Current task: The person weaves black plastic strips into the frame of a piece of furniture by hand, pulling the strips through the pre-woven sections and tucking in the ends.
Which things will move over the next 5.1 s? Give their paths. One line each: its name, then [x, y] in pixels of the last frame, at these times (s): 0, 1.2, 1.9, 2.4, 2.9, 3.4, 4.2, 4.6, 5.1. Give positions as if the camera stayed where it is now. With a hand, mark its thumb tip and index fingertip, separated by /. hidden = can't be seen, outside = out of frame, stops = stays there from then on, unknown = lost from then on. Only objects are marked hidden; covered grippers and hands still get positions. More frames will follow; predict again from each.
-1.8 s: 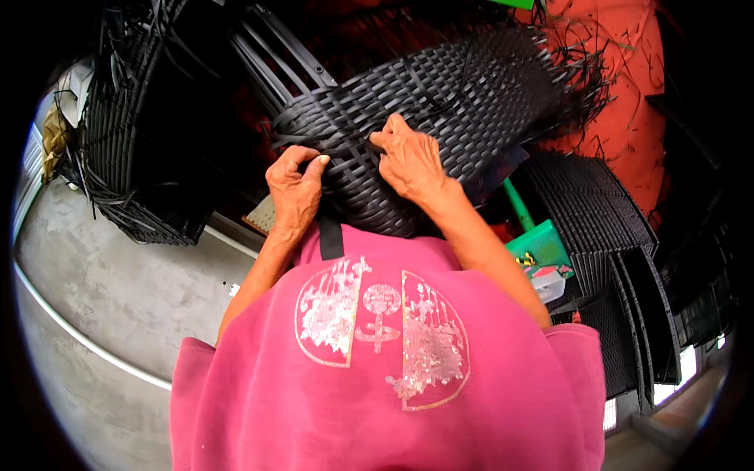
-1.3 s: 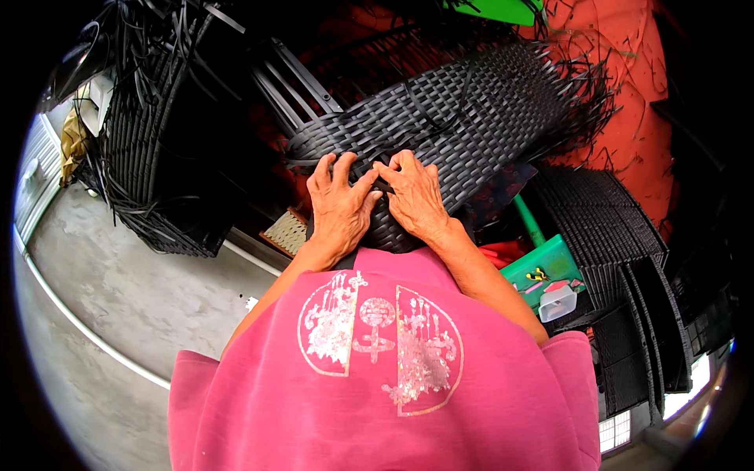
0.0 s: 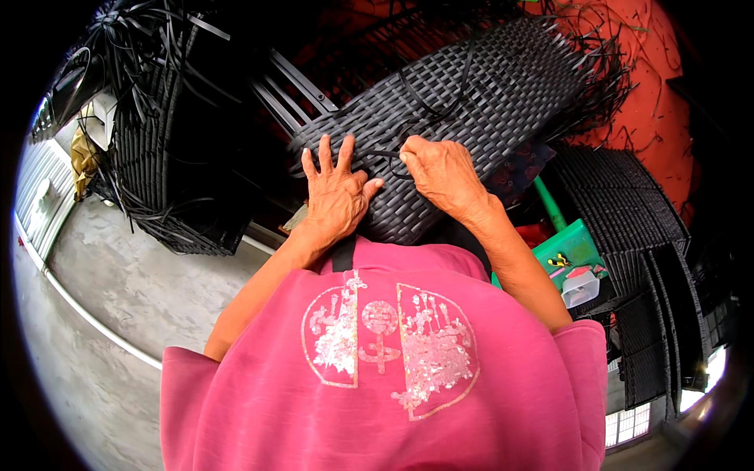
black plastic weaving strip: [386, 154] [379, 161] [372, 163] [361, 167] [359, 169] [357, 169] [350, 188] [308, 223] [378, 195]
left hand: [377, 183]/[360, 181] [370, 175]/[370, 174] [351, 173]/[356, 170] [332, 174]/[335, 176] [319, 172]/[326, 174] [315, 172]/[321, 171] [312, 213]/[317, 211] [273, 241]/[280, 242] [340, 216]/[344, 207]
right hand: [409, 150]/[410, 150] [387, 161]/[387, 158] [399, 146]/[390, 139] [409, 138]/[406, 139] [410, 178]/[407, 152] [410, 178]/[410, 157] [409, 144]/[417, 153] [432, 116]/[433, 117] [386, 230]/[392, 231]

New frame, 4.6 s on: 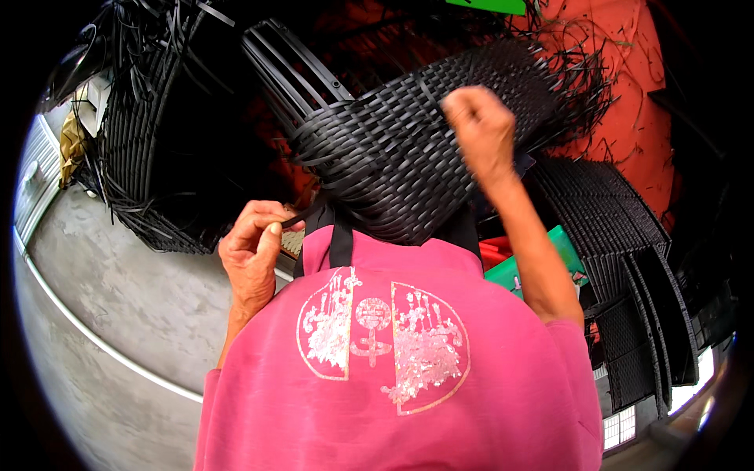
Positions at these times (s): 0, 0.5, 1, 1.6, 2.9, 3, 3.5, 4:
black plastic weaving strip: [318, 206] [386, 185] [382, 174] [382, 170] [389, 174] [389, 177] [375, 179] [374, 180]
left hand: [278, 224]/[287, 225] [343, 206]/[348, 197] [356, 190]/[351, 176] [359, 195]/[350, 175] [358, 199]/[358, 181] [357, 200]/[355, 179] [357, 188]/[361, 184] [366, 187]/[365, 188]
right hand: [444, 112]/[444, 113] [395, 218]/[401, 219] [408, 177]/[404, 170] [407, 166]/[409, 163] [412, 171]/[411, 169] [411, 180]/[409, 177] [396, 177]/[392, 171] [385, 170]/[385, 170]

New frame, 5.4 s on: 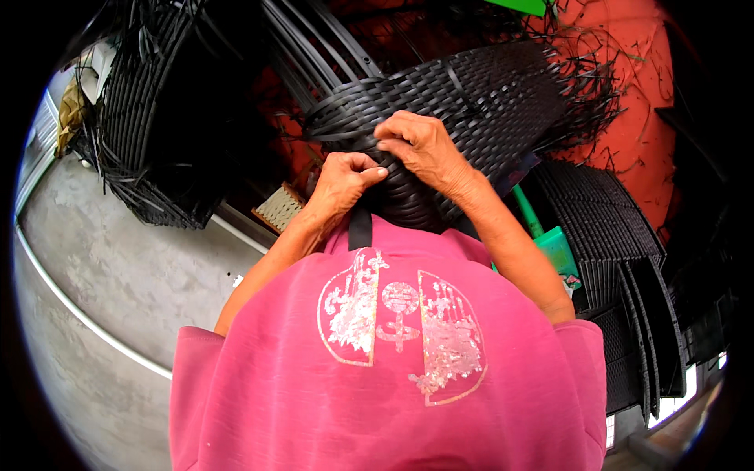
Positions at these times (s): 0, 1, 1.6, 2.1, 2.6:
black plastic weaving strip: [379, 155] [378, 168] [378, 165] [329, 195] [339, 166]
left hand: [381, 170]/[377, 178] [357, 180]/[355, 171] [365, 178]/[358, 174] [214, 325]/[213, 325] [324, 175]/[326, 160]
right hand: [384, 144]/[382, 129] [419, 160]/[424, 142] [421, 147]/[427, 138] [424, 148]/[428, 139] [493, 114]/[500, 106]

